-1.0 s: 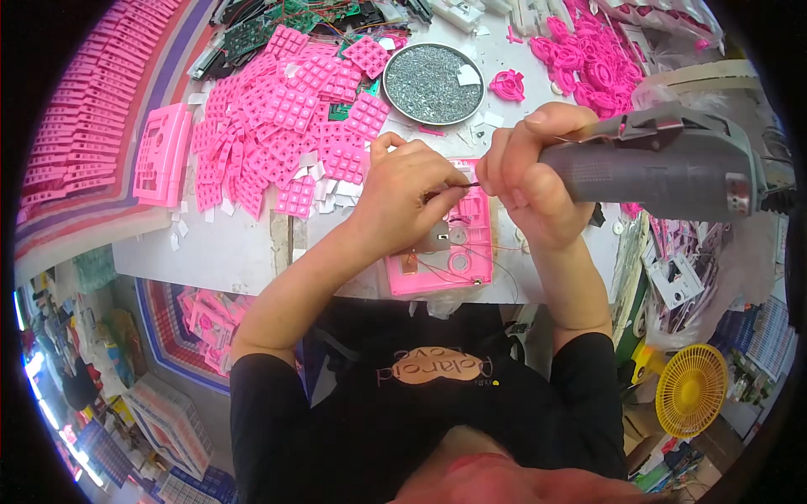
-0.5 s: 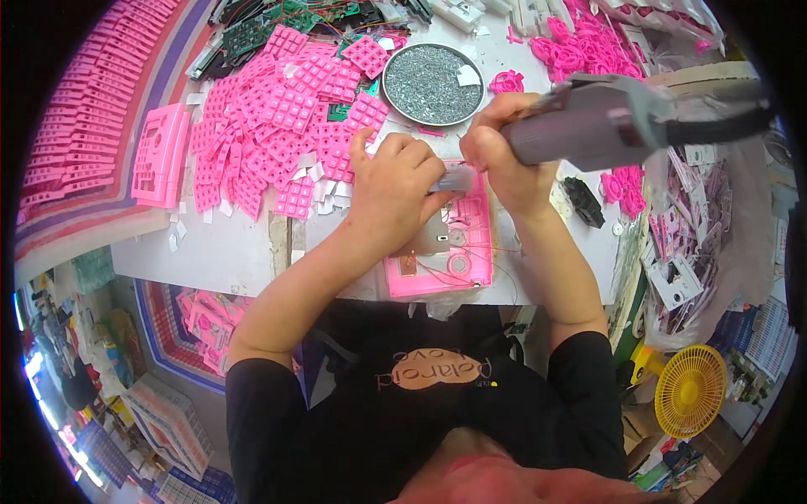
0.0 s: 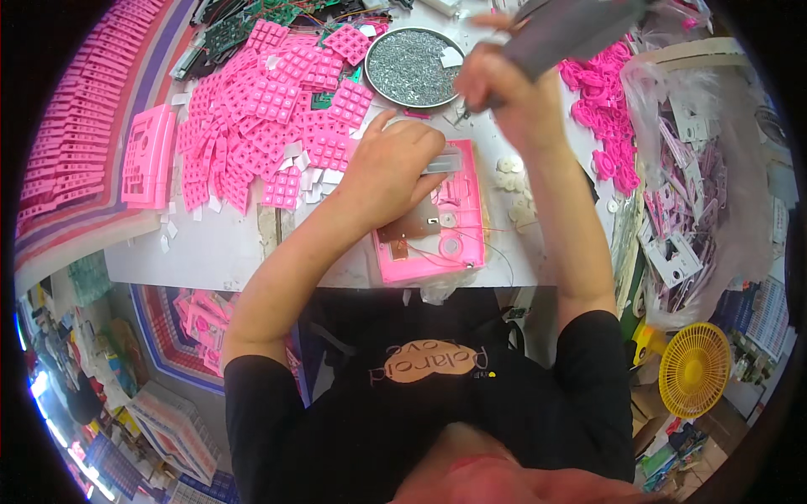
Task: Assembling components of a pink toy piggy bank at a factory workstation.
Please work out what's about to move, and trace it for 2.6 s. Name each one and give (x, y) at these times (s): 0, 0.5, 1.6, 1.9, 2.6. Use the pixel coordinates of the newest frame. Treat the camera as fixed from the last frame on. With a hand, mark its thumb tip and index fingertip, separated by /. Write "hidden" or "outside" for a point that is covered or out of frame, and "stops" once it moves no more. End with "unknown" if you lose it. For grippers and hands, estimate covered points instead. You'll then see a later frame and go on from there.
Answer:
grey electric screwdriver: (555, 38) hidden (554, 71) hidden hidden
left hand: (436, 175)/(434, 145) (438, 181)/(431, 153) (433, 285)/(460, 265) (431, 289)/(461, 266) (432, 267)/(457, 246)
right hand: (470, 78)/(473, 27) (487, 252)/(488, 203) (471, 264)/(481, 238) (479, 262)/(493, 241) (497, 243)/(515, 229)

